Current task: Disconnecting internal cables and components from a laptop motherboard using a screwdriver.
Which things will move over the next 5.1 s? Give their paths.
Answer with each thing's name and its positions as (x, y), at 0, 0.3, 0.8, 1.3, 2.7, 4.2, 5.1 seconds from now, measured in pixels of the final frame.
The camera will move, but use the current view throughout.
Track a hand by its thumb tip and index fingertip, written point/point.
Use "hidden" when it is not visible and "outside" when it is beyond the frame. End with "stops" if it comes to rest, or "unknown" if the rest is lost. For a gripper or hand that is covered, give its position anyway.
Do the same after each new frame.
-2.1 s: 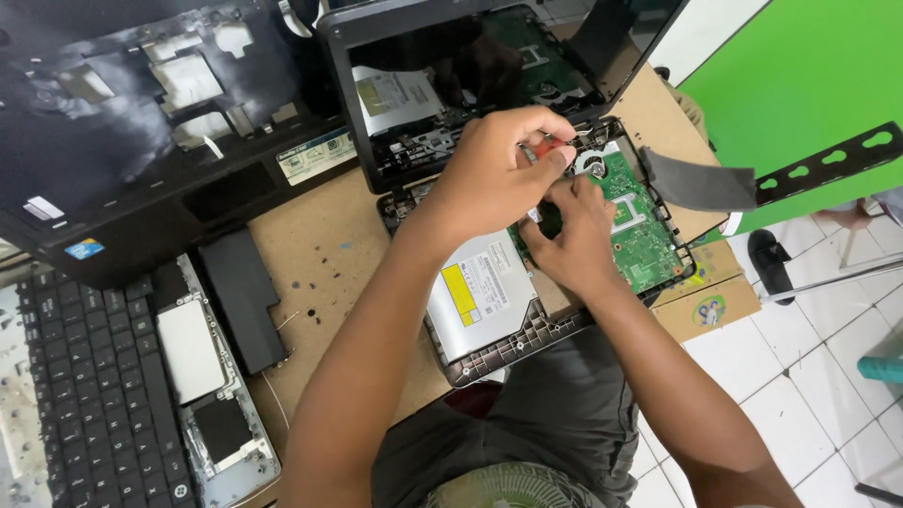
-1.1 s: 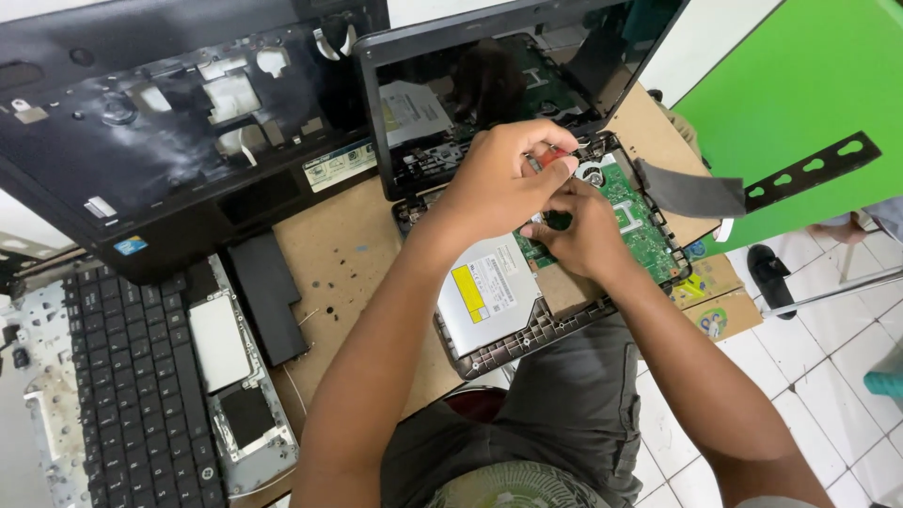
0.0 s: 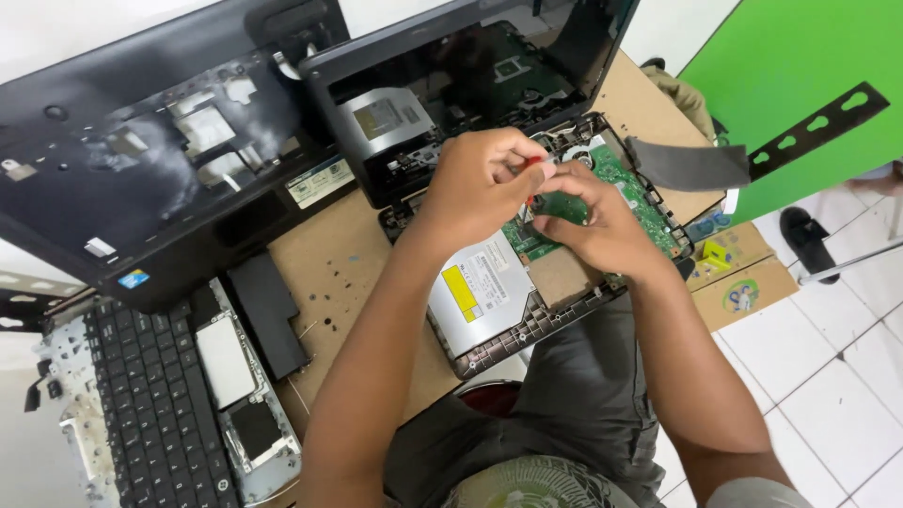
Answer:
red-handled screwdriver: (532, 172) (543, 160) (597, 144) (598, 145) (599, 153) (539, 153) (546, 148)
left hand: (538, 168)/(548, 157) (558, 166)/(559, 135) (525, 218)/(513, 192) (527, 212)/(514, 196) (534, 209)/(524, 193) (534, 226)/(517, 212) (523, 212)/(515, 204)
right hand: (536, 221)/(529, 200) (529, 195)/(533, 197) (570, 163)/(571, 162) (571, 160)/(569, 158) (578, 160)/(575, 156) (518, 167)/(528, 160) (527, 163)/(531, 158)

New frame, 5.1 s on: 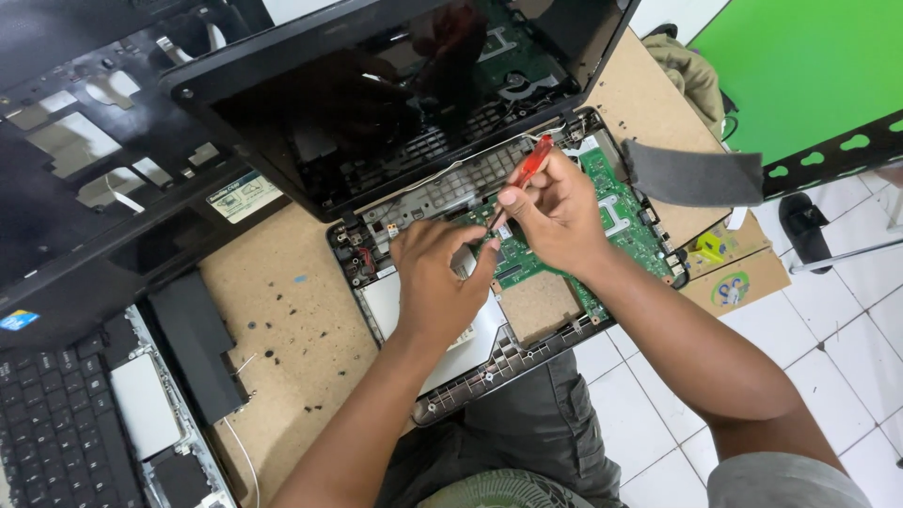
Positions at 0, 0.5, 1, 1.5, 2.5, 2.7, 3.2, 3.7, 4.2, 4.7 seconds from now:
red-handled screwdriver: (523, 172) (523, 180) (535, 171) (555, 164) (545, 190) (558, 234) (558, 446) outside outside hidden
left hand: (495, 245)/(485, 236) (489, 240)/(483, 236) (491, 243)/(490, 241) (492, 242)/(498, 234) (482, 241)/(473, 224) (476, 240)/(469, 222) (435, 369)/(424, 347) (445, 467)/(439, 440) outside (501, 469)/(513, 478)
right hand: (500, 190)/(506, 182) (497, 202)/(507, 185) (508, 194)/(514, 181) (533, 183)/(533, 176) (511, 207)/(518, 197) (509, 237)/(524, 224) (497, 444)/(523, 425) outside outside (436, 483)/(414, 449)

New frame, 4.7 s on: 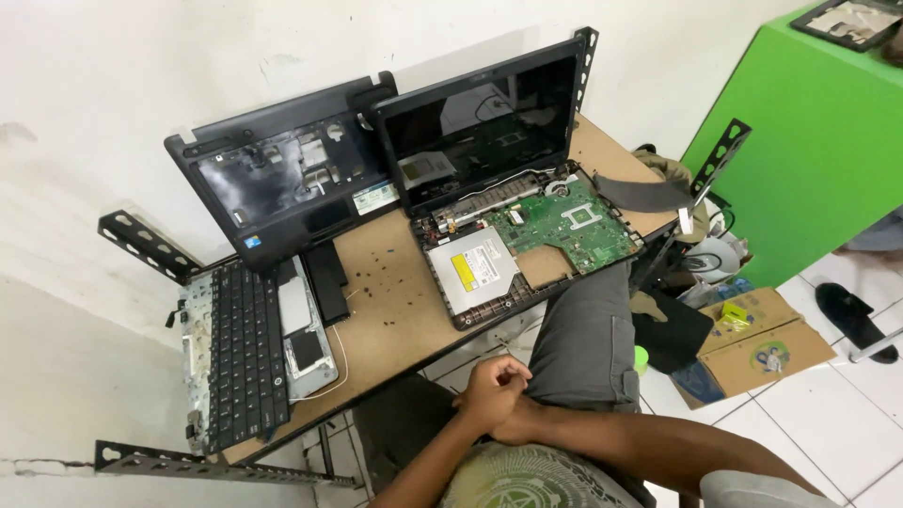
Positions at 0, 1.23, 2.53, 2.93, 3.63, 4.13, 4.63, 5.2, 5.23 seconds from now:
red-handled screwdriver: hidden hidden (527, 357) (536, 353) (540, 359) (565, 330) (565, 306) (565, 315) (566, 314)
left hand: (521, 374)/(530, 379) (518, 364)/(529, 366) (487, 314)/(488, 310) (494, 315)/(495, 309) (498, 314)/(496, 311) (506, 307)/(511, 305) (499, 295)/(507, 292) (498, 304)/(505, 300) (498, 305)/(504, 299)

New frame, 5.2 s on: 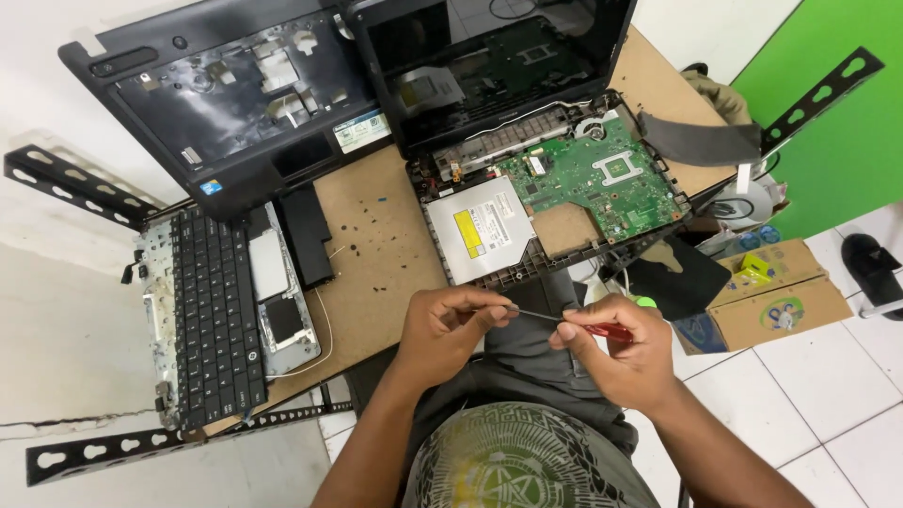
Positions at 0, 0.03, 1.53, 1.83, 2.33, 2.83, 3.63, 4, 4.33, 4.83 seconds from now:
red-handled screwdriver: (587, 327) (588, 325) (599, 278) (620, 196) (589, 127) (574, 107) (537, 117) stops
left hand: (505, 306)/(513, 299) (504, 306)/(512, 298) (500, 266)/(500, 243) (553, 235)/(532, 194) (563, 209)/(539, 173) (555, 207)/(537, 174) stops
right hand: (559, 328)/(565, 318) (559, 326)/(565, 316) (578, 271)/(578, 260) (595, 186)/(597, 177) (565, 127)/(568, 119) (555, 107)/(556, 108) (520, 128)/(531, 128) stops

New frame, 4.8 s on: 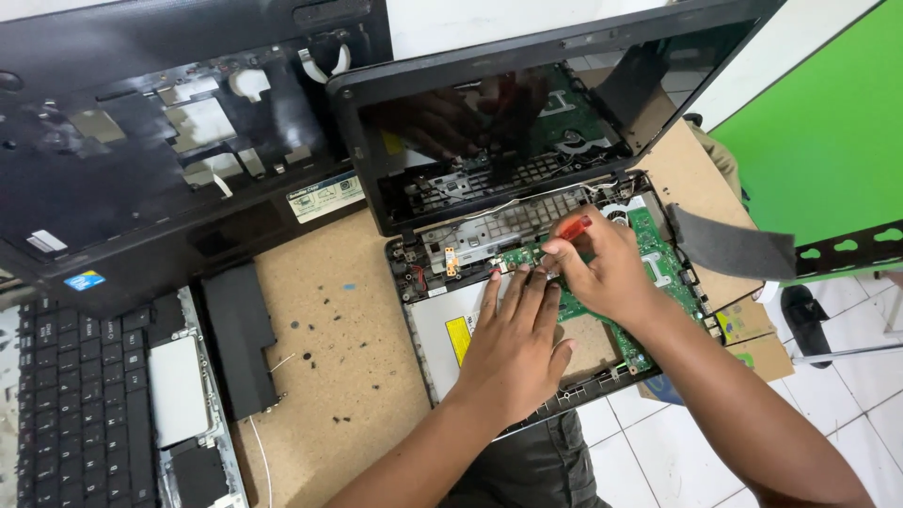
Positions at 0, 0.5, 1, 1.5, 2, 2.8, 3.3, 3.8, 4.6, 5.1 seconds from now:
left hand: (572, 343)/(554, 286) (534, 291)/(545, 266) (591, 226)/(577, 238) (608, 226)/(590, 235) (601, 239)/(581, 244) (584, 234)/(570, 249) (582, 229)/(563, 239) (573, 223)/(556, 238) (579, 224)/(563, 221) (577, 226)/(591, 218)
right hand: (545, 244)/(554, 241) (549, 235)/(553, 241) (555, 240)/(566, 256) (561, 260)/(567, 263) (553, 264)/(561, 267) (556, 263)/(564, 262) (558, 266)/(569, 266) (555, 260)/(562, 263) stops

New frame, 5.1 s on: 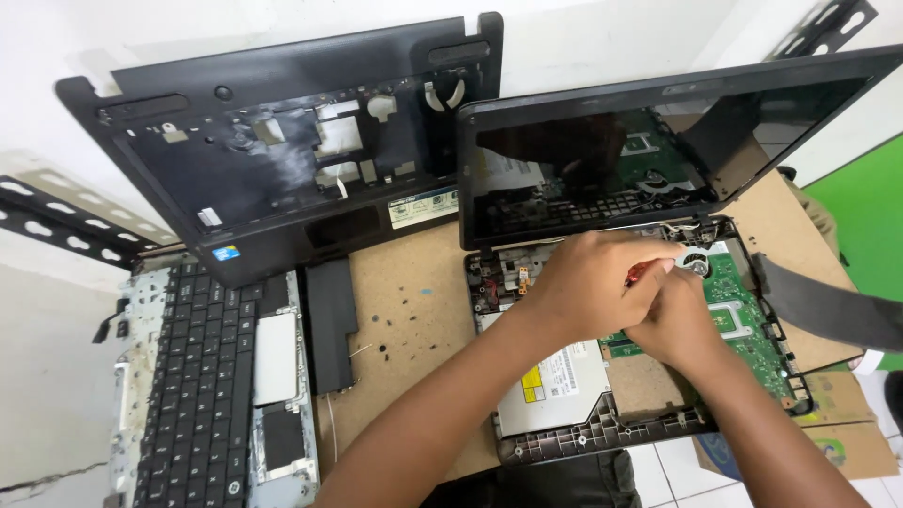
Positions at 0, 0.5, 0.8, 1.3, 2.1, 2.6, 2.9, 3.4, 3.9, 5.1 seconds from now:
red-handled screwdriver: (636, 275) hidden hidden hidden hidden hidden hidden (657, 284) (649, 256) (660, 263)
left hand: (665, 263)/(679, 258) (663, 268)/(685, 258) (675, 272)/(673, 281) (681, 268)/(659, 283) (674, 268)/(665, 280) (656, 267)/(656, 273) (665, 269)/(659, 284) (647, 270)/(643, 282) (609, 277)/(623, 267) (614, 290)/(597, 290)
right hand: (629, 300)/(636, 302) (634, 298)/(641, 303) (635, 296)/(645, 307) (636, 300)/(647, 312) (639, 292)/(652, 311) (635, 290)/(652, 309) (635, 293)/(648, 314) (622, 292)/(629, 301) (613, 283)/(617, 278) (615, 283)/(625, 278)

